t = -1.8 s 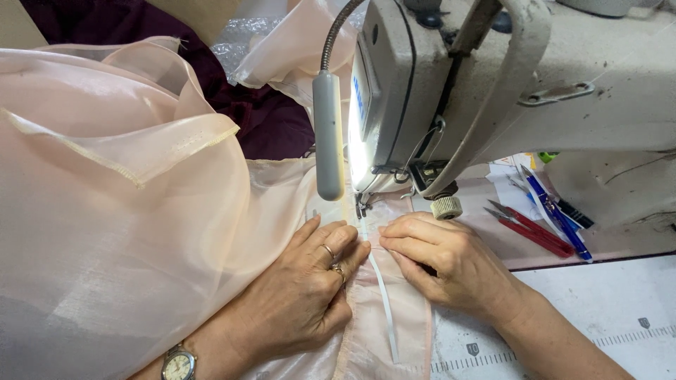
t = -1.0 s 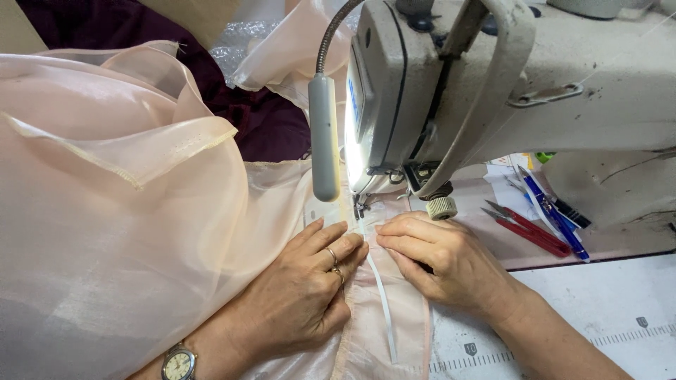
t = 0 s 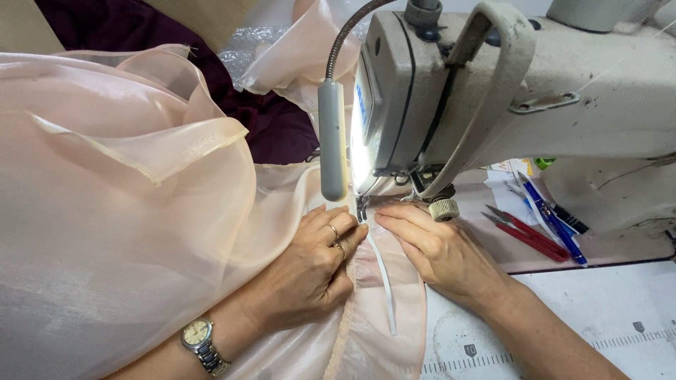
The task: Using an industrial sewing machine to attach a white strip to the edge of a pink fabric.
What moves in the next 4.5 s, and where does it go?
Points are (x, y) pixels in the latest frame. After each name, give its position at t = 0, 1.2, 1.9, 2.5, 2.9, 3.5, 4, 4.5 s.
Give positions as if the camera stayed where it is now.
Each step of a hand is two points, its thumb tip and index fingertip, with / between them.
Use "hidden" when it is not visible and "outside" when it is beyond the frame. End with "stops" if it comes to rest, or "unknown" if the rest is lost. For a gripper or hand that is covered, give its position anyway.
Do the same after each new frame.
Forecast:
sheer pink fabric: (227, 216) (223, 235) (232, 261) (240, 270) (250, 310) (267, 327) (293, 332) (299, 323)
narrow white strip: (383, 274) (394, 279) (399, 297) (386, 301) (378, 295) (382, 318) (390, 302) (388, 300)
left hand: (350, 261)/(366, 236) (359, 310)/(360, 249) (375, 281)/(362, 276) (362, 350)/(369, 306) (391, 375)/(395, 359) outside outside outside
right hand: (400, 237)/(376, 217) (393, 280)/(387, 275) (402, 304)/(387, 303) (392, 312)/(383, 313) (387, 318)/(389, 320) (398, 333)/(394, 326) outside outside

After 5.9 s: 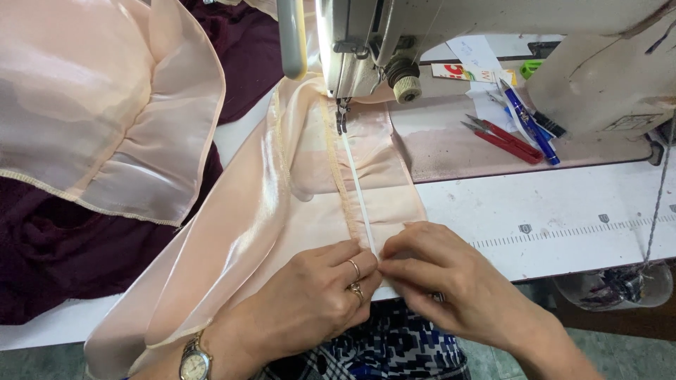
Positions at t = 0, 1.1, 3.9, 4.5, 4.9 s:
sheer pink fabric: (277, 211) (266, 205) (273, 189) stops
narrow white strip: (360, 196) (350, 204) (347, 192) stops
left hand: (373, 286)/(366, 283) (367, 280)/(342, 297) (329, 278)/(357, 271) (334, 270)/(359, 266) (334, 276)/(360, 268)
right hand: (390, 280)/(380, 269) (397, 201)/(360, 185) (368, 173)/(354, 175) (371, 156)/(350, 151) (380, 151)/(352, 134)

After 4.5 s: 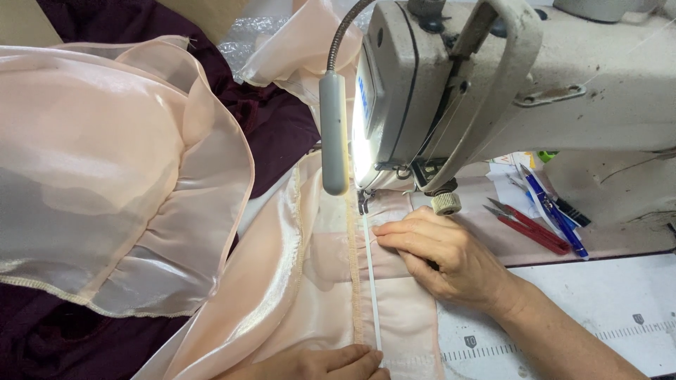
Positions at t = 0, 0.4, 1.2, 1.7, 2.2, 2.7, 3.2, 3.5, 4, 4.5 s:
left hand: (357, 369)/(384, 365) (357, 377)/(385, 367) (363, 374)/(383, 372) (383, 263)/(384, 259) (347, 373)/(382, 364) (357, 368)/(383, 362) (365, 364)/(381, 366) (366, 364)/(383, 367) (353, 369)/(381, 369) (356, 375)/(386, 370)
right hand: (401, 248)/(379, 241) (409, 241)/(380, 221) (406, 252)/(379, 247) (403, 254)/(376, 247) (399, 256)/(372, 246) (396, 253)/(370, 244) (404, 245)/(379, 239) stops

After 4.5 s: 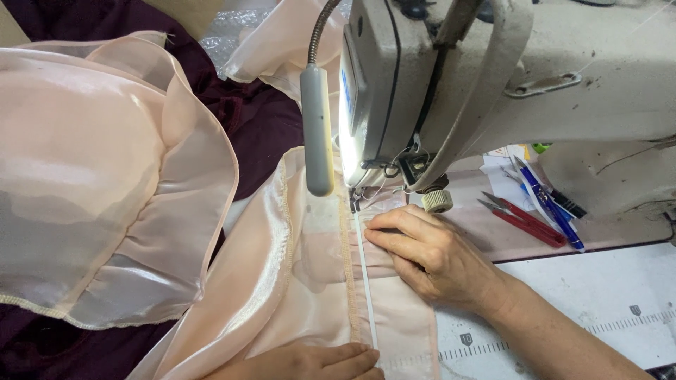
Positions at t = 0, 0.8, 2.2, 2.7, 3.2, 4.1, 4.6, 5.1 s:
sheer pink fabric: (287, 266) (289, 265) (287, 255) (287, 253) (288, 253) (287, 246) stops
narrow white strip: (365, 280) (368, 280) (364, 271) stops
left hand: (348, 378)/(380, 371) outside/(380, 358) (371, 358)/(375, 353) (364, 356)/(376, 360) (366, 362)/(376, 359) (372, 343)/(374, 353) stops

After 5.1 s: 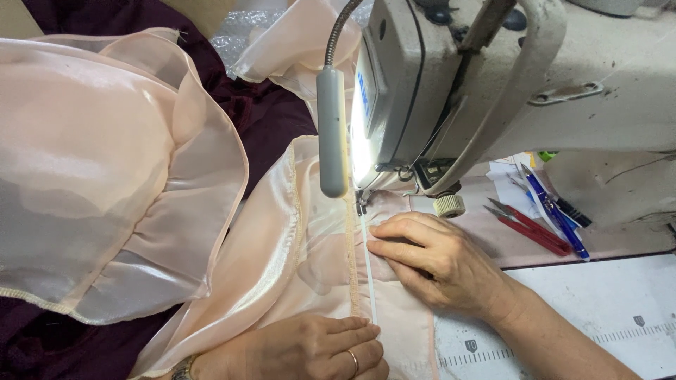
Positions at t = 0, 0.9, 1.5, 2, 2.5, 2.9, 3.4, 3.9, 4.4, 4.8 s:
sheer pink fabric: (294, 246) (294, 243) (294, 243) (294, 238) (293, 234) stops
narrow white strip: (370, 271) (368, 266) (370, 267) (370, 262) stops
left hand: (374, 348)/(377, 360) (370, 348)/(375, 346) (375, 350)/(380, 351) (376, 338)/(374, 346) (373, 334)/(371, 343) (372, 340)/(377, 343) stops

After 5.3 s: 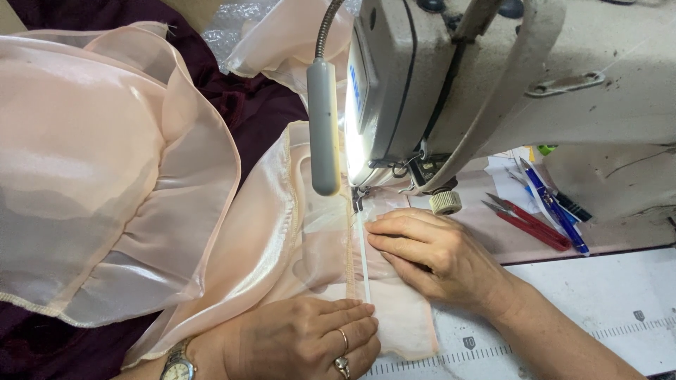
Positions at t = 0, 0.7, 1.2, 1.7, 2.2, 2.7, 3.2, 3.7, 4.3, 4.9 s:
sheer pink fabric: (287, 230) (287, 228) (286, 226) (287, 225) (287, 224) (287, 220) (286, 215) (287, 215) (287, 214) (286, 209)
narrow white strip: (364, 258) (363, 254) (363, 253) (365, 255) (363, 255) (363, 249) (363, 246) stops
left hand: (369, 336)/(372, 340) (377, 333)/(368, 333) (374, 330)/(368, 330) (373, 337)/(374, 335) (374, 334)/(374, 333) (376, 324)/(371, 319) (374, 317)/(370, 312) (374, 317)/(371, 311) (375, 318)/(371, 314) (363, 299)/(374, 297)
right hand: (383, 252)/(368, 240) (383, 245)/(366, 231) (388, 244)/(373, 234) (385, 246)/(368, 234) (383, 246)/(366, 233) (383, 239)/(365, 226) (391, 240)/(372, 231) (385, 243)/(366, 231) (383, 244)/(366, 231) (386, 236)/(365, 224)

